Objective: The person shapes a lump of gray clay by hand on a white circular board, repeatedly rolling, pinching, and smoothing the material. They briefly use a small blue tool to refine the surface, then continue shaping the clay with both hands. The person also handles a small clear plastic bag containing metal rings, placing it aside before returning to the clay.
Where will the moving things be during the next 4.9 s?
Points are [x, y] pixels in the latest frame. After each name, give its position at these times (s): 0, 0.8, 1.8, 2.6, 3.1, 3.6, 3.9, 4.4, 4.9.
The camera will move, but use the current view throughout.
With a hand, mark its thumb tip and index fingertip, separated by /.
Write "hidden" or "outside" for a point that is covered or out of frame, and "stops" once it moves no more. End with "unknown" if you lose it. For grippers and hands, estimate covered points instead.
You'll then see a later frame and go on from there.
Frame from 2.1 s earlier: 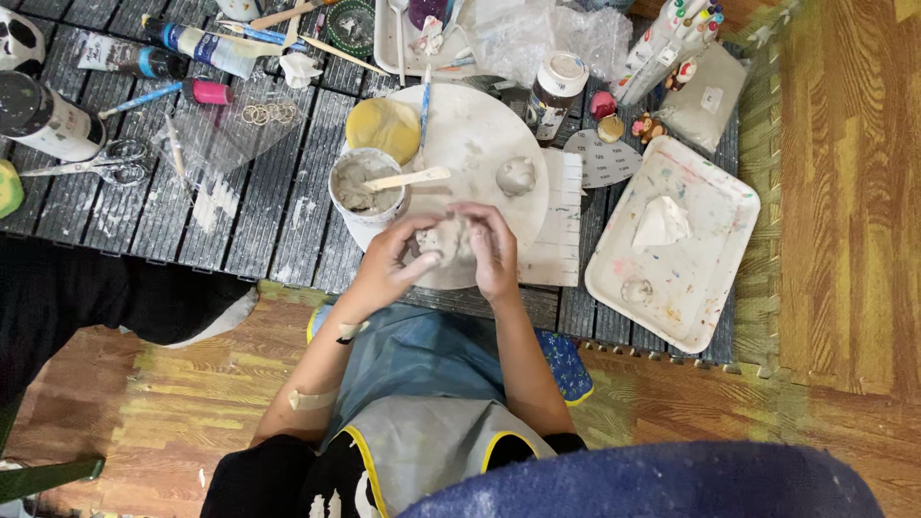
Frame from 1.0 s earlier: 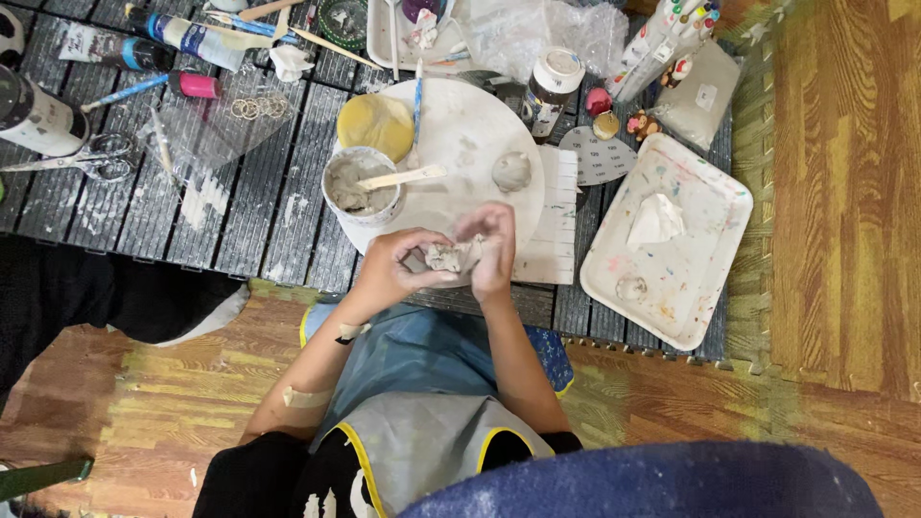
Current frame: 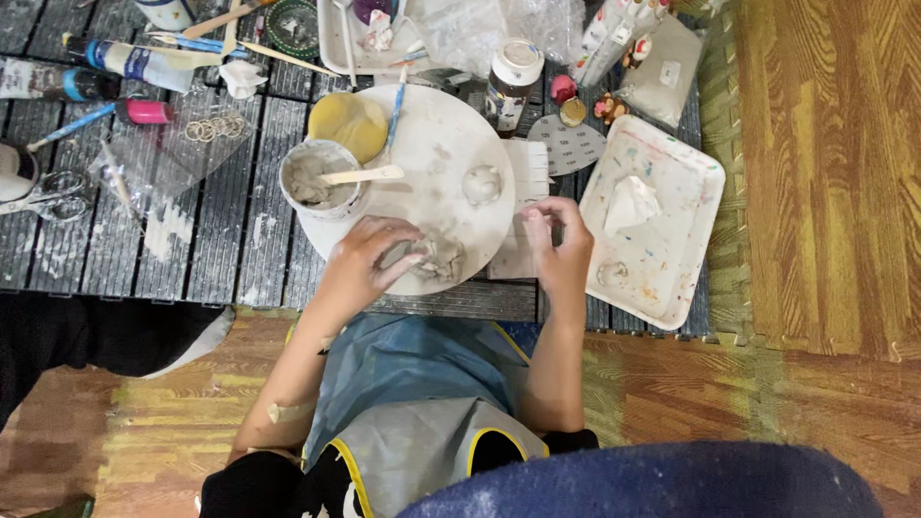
rough lump of gray clay: [437, 258] [453, 238] stops
white circular turntable board: [407, 189] [418, 183] [408, 186] [354, 222] stops
clear plastic bag of metal rings: [173, 148] [173, 148] [173, 148] [173, 148] [173, 148] [201, 197] [210, 190] [264, 191] [215, 160]
small rounded clay figure: [482, 184] [482, 184] [456, 241] [475, 163] stops
left hand: [419, 260]/[415, 238] [410, 292]/[388, 231] [457, 288]/[431, 221] [225, 184]/[212, 163] [270, 155]/[254, 130] [238, 191]/[192, 162] [288, 220]/[287, 188] [244, 176]/[174, 151] [211, 196]/[174, 175]
right hand: [526, 212]/[531, 206] [520, 228]/[525, 202] [471, 275]/[486, 227] [556, 219]/[550, 195] [542, 180]/[532, 160] [507, 118]/[499, 95] [490, 139]/[478, 113] [474, 151]/[460, 133] [421, 291]/[405, 282]

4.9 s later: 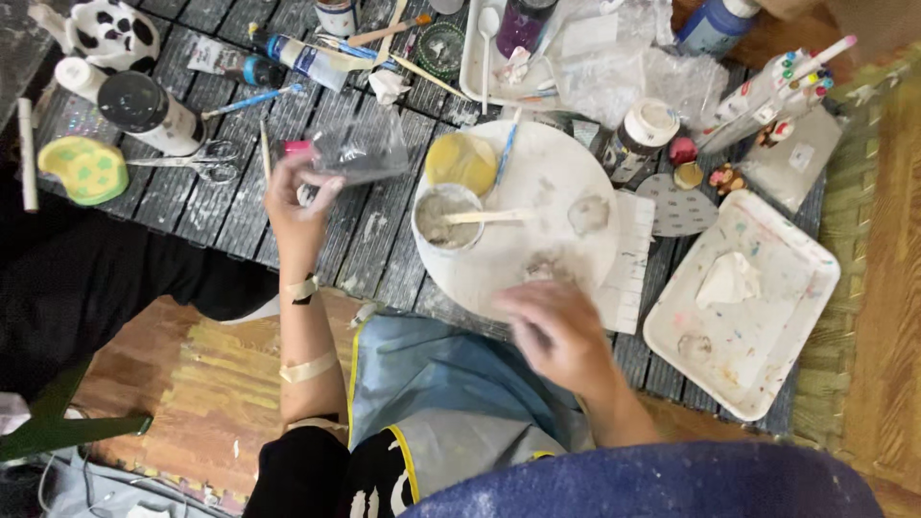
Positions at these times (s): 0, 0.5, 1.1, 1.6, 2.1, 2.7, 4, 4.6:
clear plastic bag of metal rings: [354, 148] [288, 222] [360, 208] [374, 193] [413, 256] [467, 302] [477, 318] [470, 329]
small pink bottle with black cap: [296, 148] [296, 148] [351, 177] [382, 138] [359, 146] stops
left hand: [340, 178]/[318, 154] [249, 202]/[254, 201] [329, 180]/[329, 164] [381, 155]/[379, 121] [384, 224]/[389, 223] [448, 274]/[452, 267] [465, 325]/[443, 306] [468, 309]/[445, 297]
right hand: [509, 312]/[498, 300] [443, 327]/[433, 316] [510, 314]/[505, 306] [564, 301]/[559, 288] [455, 300]/[445, 280] [486, 308]/[483, 293] [492, 319]/[477, 312] [447, 331]/[442, 320]

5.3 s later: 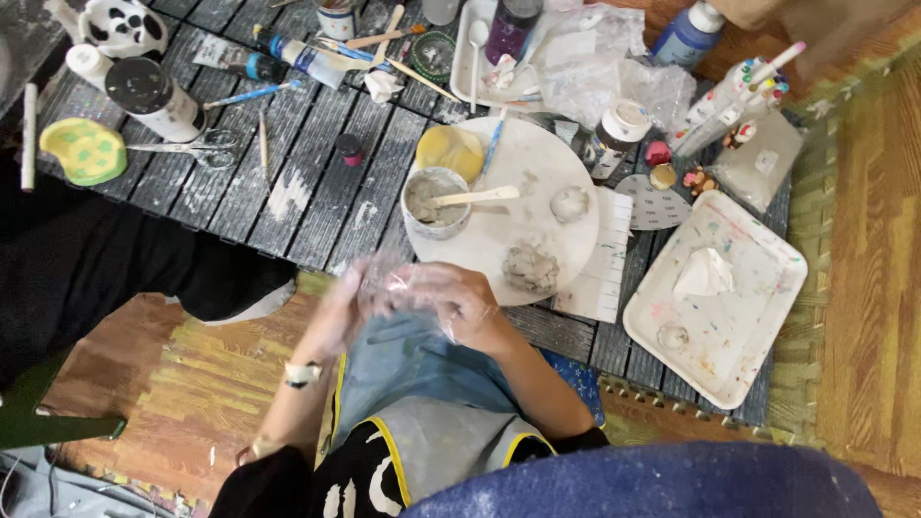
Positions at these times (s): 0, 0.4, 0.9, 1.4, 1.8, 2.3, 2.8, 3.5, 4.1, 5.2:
white circular turntable board: [501, 210] [501, 210] [501, 210] [501, 210] [501, 210] [501, 210] [501, 210] [501, 210] [501, 210] [528, 207]
clear plastic bag of metal rings: [403, 289] [377, 250] [384, 248] [426, 262] [441, 262] [441, 258] [445, 260] [430, 263] [355, 230] [471, 201]
left hand: [359, 272]/[388, 260] [367, 248]/[351, 195] [367, 232]/[360, 200] [401, 251]/[397, 226] [417, 257]/[413, 238] [414, 257]/[416, 243] [421, 262]/[416, 249] [409, 263]/[406, 252] [309, 225]/[276, 199] [495, 306]/[495, 289]
right hand: [438, 295]/[404, 288] [435, 275]/[426, 258] [433, 279]/[426, 267] [432, 282]/[429, 255] [454, 265]/[449, 257] [460, 269]/[461, 249] [445, 280]/[447, 263] [452, 268]/[449, 257] [550, 249]/[542, 245] [627, 267]/[619, 257]

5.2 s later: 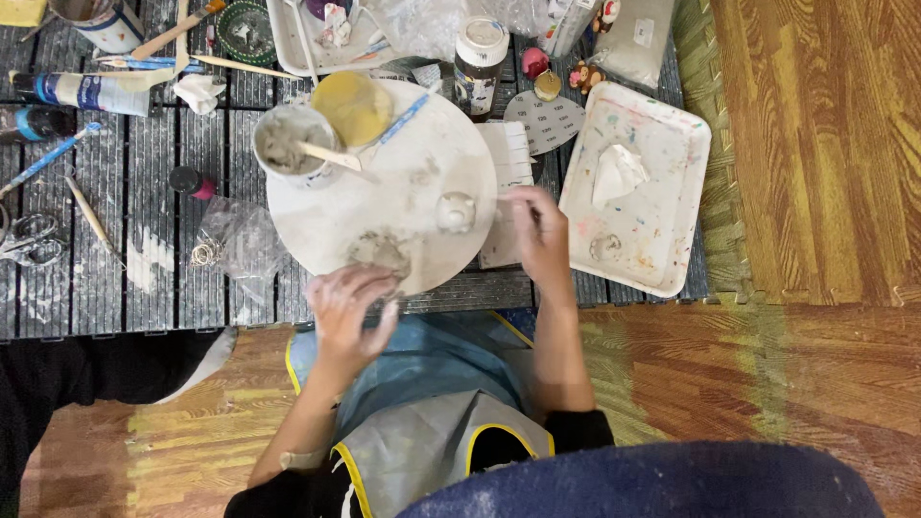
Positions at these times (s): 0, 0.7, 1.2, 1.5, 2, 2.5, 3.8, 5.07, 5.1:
small metal key ring: hidden hidden hidden hidden hidden hidden [457, 273] [437, 286] [436, 286]
small rounded clay figure: [456, 211] [422, 250] [418, 249] [420, 249] [422, 237] stops
left hand: [399, 299]/[390, 284] [424, 282]/[401, 239] [421, 281]/[398, 240] [420, 280]/[398, 237] [415, 275]/[391, 234] [420, 289]/[403, 258] [441, 285]/[433, 278] [432, 283]/[430, 271] [431, 282]/[429, 269]
right hand: [516, 202]/[504, 196] [459, 240]/[428, 234] [459, 239]/[429, 241] [471, 246]/[441, 245] [481, 263]/[447, 254] [501, 263]/[481, 242] [482, 277]/[484, 260] [446, 284]/[446, 277] [444, 284]/[443, 276]

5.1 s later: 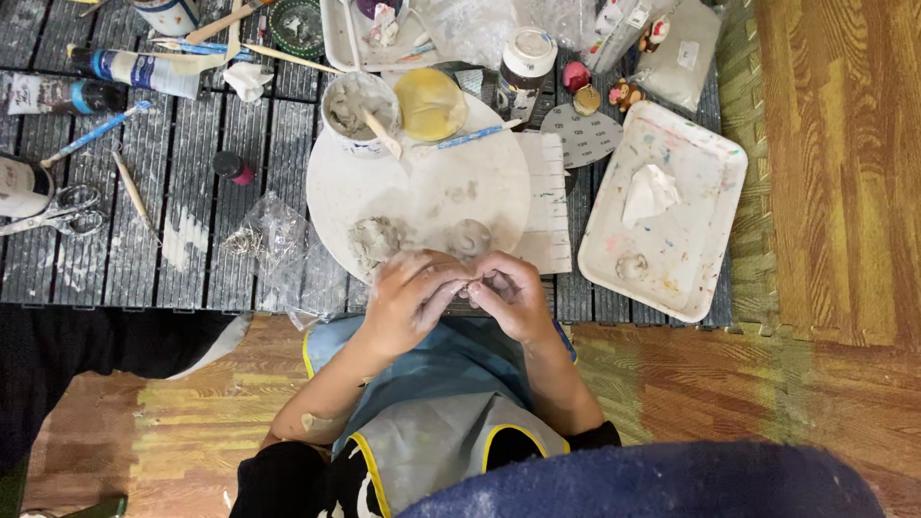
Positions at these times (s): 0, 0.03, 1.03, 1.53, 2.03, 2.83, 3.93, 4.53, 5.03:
rough lump of gray clay: [377, 240] [377, 240] [377, 240] [339, 258] [343, 267] [339, 273] [339, 273] hidden hidden
small metal key ring: [466, 286] [465, 287] [388, 278] hidden hidden hidden [344, 255] [378, 220] [379, 225]
left hand: [463, 283]/[464, 271] [462, 282]/[463, 269] [384, 285]/[378, 275] [289, 286]/[291, 284] [336, 289]/[334, 282] [339, 293]/[337, 286] [363, 244]/[358, 232] [371, 228]/[372, 221] [374, 233]/[369, 224]
right hand: [473, 286]/[473, 279] [471, 286]/[470, 278] [400, 281]/[400, 275] [369, 273]/[369, 263] [392, 268]/[383, 258] [419, 277]/[424, 276] [411, 242]/[402, 234] [390, 222]/[388, 214] [391, 226]/[388, 215]

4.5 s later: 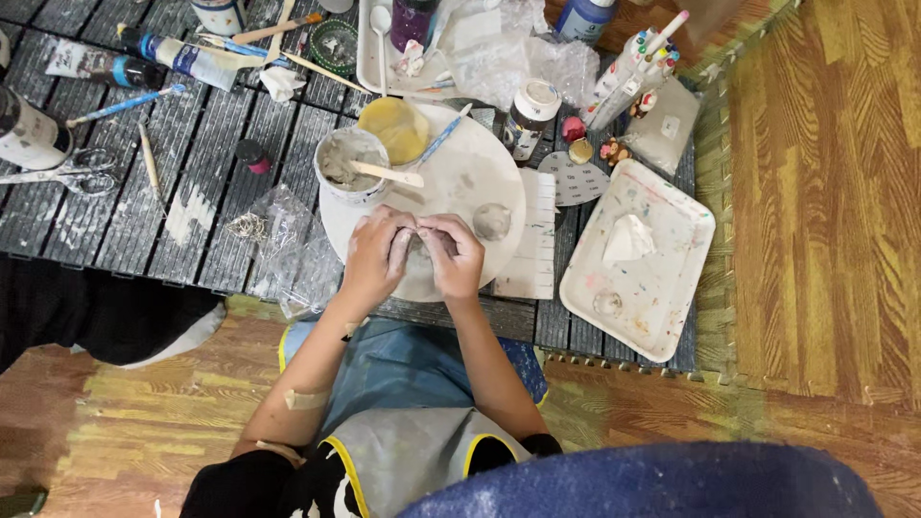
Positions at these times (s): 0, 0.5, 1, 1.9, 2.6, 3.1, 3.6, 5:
small metal key ring: [416, 227] [415, 232] [417, 232] [408, 236] [395, 236] [395, 239] [393, 238] [404, 229]

